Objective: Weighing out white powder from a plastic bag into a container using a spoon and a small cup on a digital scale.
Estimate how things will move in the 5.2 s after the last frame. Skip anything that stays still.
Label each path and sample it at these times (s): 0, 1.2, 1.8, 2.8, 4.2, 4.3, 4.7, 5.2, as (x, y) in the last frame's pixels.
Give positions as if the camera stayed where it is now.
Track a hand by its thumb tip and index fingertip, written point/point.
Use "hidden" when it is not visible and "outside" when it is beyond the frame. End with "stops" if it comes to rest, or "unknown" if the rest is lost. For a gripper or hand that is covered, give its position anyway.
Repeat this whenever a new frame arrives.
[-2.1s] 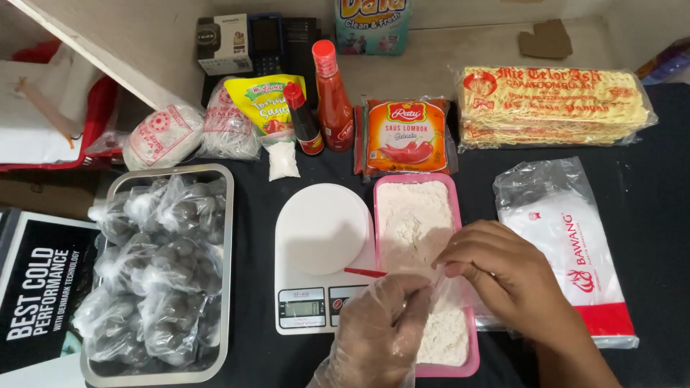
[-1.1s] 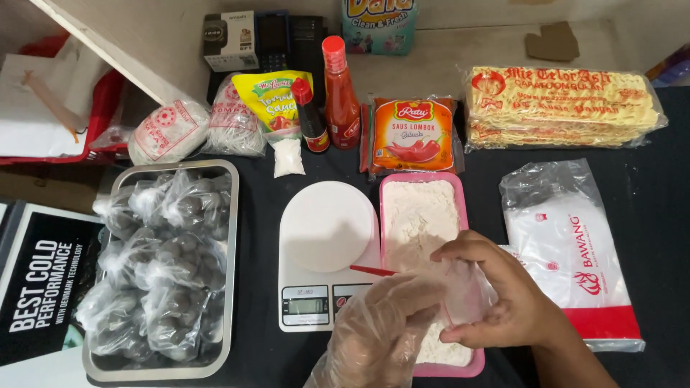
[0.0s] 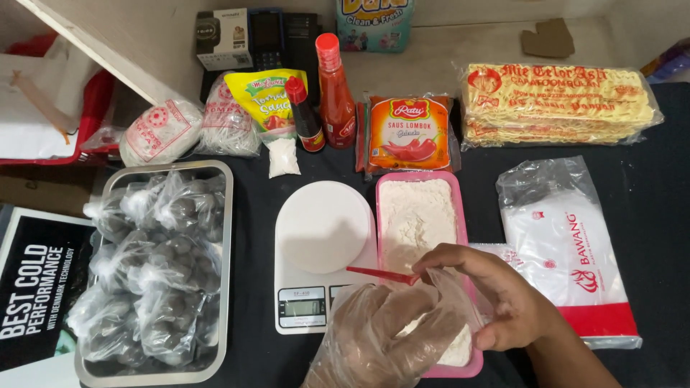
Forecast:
red plastic spoon: (385, 275) (385, 275) (396, 276) (388, 261) (361, 249) (383, 247) (412, 256) (356, 240)
small clear zip bag: (455, 300) (462, 304) (456, 286) (467, 247) (446, 253) (452, 253) (453, 259) (457, 248)
left hand: (441, 319)/(456, 311) (426, 324)/(427, 297) (404, 323)/(424, 286) (358, 268)/(368, 259) (313, 239)/(330, 245) (345, 235)/(355, 244) (362, 302)/(386, 269) (301, 241)/(318, 247)
right hand: (481, 344)/(421, 266) (449, 353)/(411, 279) (436, 325)/(420, 266) (450, 280)/(440, 221) (423, 285)/(430, 227) (418, 283)/(426, 228) (422, 290)/(431, 231) (431, 279)/(438, 220)

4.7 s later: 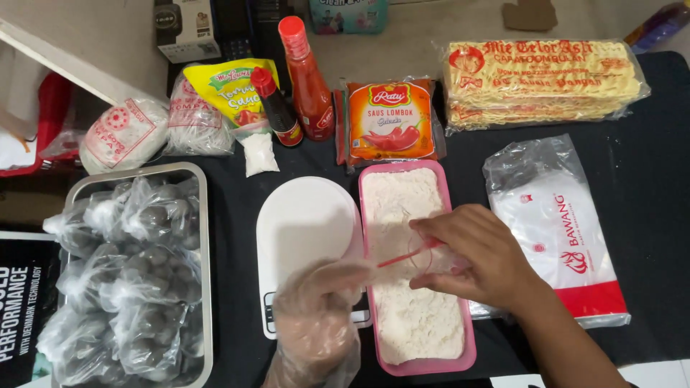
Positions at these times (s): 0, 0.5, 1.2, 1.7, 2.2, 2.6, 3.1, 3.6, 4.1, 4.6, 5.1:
red plastic spoon: (395, 260) (335, 244) (352, 221) (351, 224) (331, 223) (377, 233) (362, 238) (366, 235) (354, 226) (330, 222) (403, 245)
small clear zip bag: (440, 254) (444, 242) (444, 239) (442, 240) (439, 241) (440, 245) (441, 242) (442, 242) (443, 243) (439, 243) (436, 246)
left hand: (343, 315)/(369, 272) (273, 252)/(295, 255) (318, 204)/(337, 210) (320, 206)/(338, 218) (277, 200)/(301, 215) (338, 218)/(354, 231) (304, 238)/(315, 245) (347, 214)/(358, 220) (321, 200)/(335, 218) (282, 195)/(297, 207) (362, 239)/(384, 244)
right hand: (410, 288)/(416, 227) (418, 275)/(423, 213) (419, 271)/(425, 210) (415, 272)/(421, 212) (413, 264)/(418, 213) (407, 268)/(415, 215) (412, 272)/(418, 215) (418, 273)/(423, 215) (417, 271)/(421, 215) (415, 273)/(420, 217) (408, 267)/(412, 220)

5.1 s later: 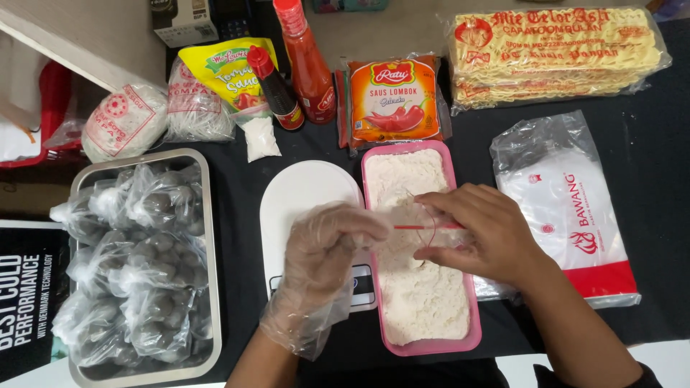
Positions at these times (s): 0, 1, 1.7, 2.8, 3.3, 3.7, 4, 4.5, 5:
red plastic spoon: (408, 227) (363, 208) (340, 204) (383, 221) (388, 219) (384, 231) (359, 236) (371, 235) (372, 236)
small clear zip bag: (442, 228) (454, 217) (451, 220) (454, 228) (446, 227) (446, 225) (450, 225) (455, 231) (455, 232)
left hand: (365, 221)/(388, 226) (334, 195)/(352, 210) (292, 184)/(310, 200) (331, 218)/(350, 227) (342, 216)/(363, 226) (326, 226)/(367, 249) (300, 243)/(328, 247) (352, 233)/(354, 206) (377, 291)/(384, 278)
right hand: (413, 250)/(417, 202) (427, 239)/(434, 188) (423, 242)/(429, 192) (428, 256)/(429, 199) (419, 240)/(424, 194) (424, 256)/(425, 193) (439, 250)/(426, 195) (511, 240)/(440, 196) (511, 243)/(441, 197)

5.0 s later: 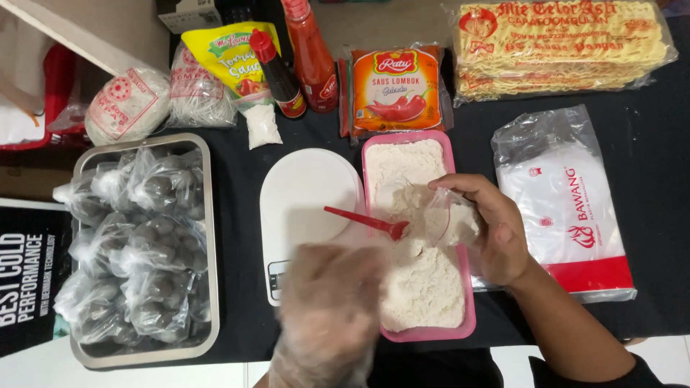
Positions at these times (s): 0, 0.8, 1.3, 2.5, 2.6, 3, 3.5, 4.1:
small clear zip bag: (451, 220) (424, 232) (432, 222) (429, 226) (428, 227) (436, 242) (442, 247) (447, 249)
left hand: (371, 272)/(378, 262) (416, 275)/(404, 270) (399, 262)/(421, 237) (425, 236)/(424, 238) (428, 239)/(431, 232) (386, 275)/(443, 251) (346, 218)/(403, 170) (383, 212)/(433, 183)
right hand: (506, 230)/(439, 186) (433, 206)/(426, 198) (448, 201)/(441, 197) (410, 258)/(425, 178) (419, 251)/(422, 179) (423, 272)/(425, 206) (446, 272)/(416, 199) (444, 267)/(427, 231)

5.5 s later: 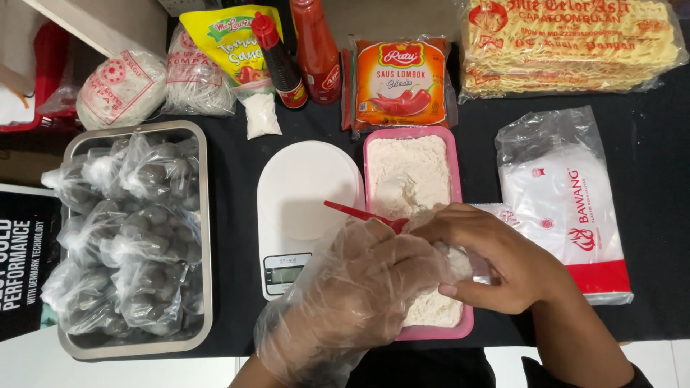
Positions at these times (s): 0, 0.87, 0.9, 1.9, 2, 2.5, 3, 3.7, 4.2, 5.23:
red plastic spoon: (365, 214) (365, 214) (365, 214) (377, 223) (375, 220) (342, 213) (354, 220) (413, 249) (399, 251) (372, 252)
small clear zip bag: (455, 257) (449, 260) (449, 260) (511, 231) (513, 232) (446, 237) (441, 241) (448, 248) (451, 250) (455, 245)
left hand: (412, 269)/(448, 271) (417, 271)/(444, 263) (413, 270)/(444, 260) (361, 214)/(379, 216) (358, 208)/(376, 210) (304, 189)/(322, 200) (309, 195)/(330, 206) (369, 264)/(394, 260) (346, 278)/(377, 265) (316, 274)/(323, 259)
right hand: (439, 290)/(410, 245) (445, 297)/(413, 239) (442, 296)/(414, 238) (515, 263)/(499, 200) (524, 261)/(502, 201) (428, 271)/(432, 217) (421, 267)/(425, 215) (419, 274)/(429, 218) (425, 279)/(438, 224) (427, 272)/(443, 214)

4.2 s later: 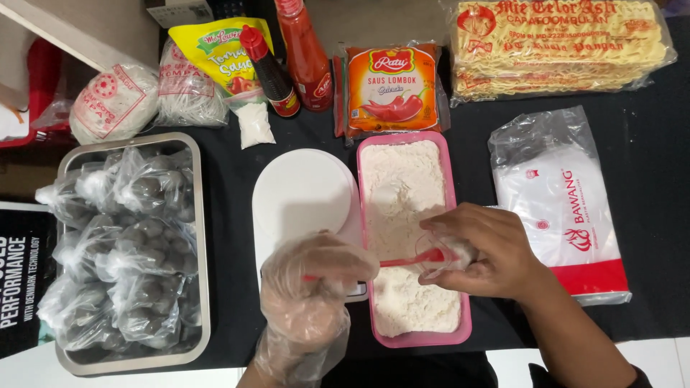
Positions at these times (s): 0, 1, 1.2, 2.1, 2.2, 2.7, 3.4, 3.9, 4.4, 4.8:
red plastic spoon: (388, 263) (362, 263) (326, 252) (364, 252) (353, 247) (320, 248) (398, 271) (401, 279) (336, 239) (367, 224)
left hand: (336, 292)/(369, 276) (308, 286)/(314, 271) (274, 258)/(290, 258) (342, 247)/(355, 246) (329, 242)/(342, 239) (267, 240)/(289, 240) (371, 301)/(383, 289) (383, 292)/(380, 283) (289, 248)/(303, 248) (346, 248)/(359, 242)

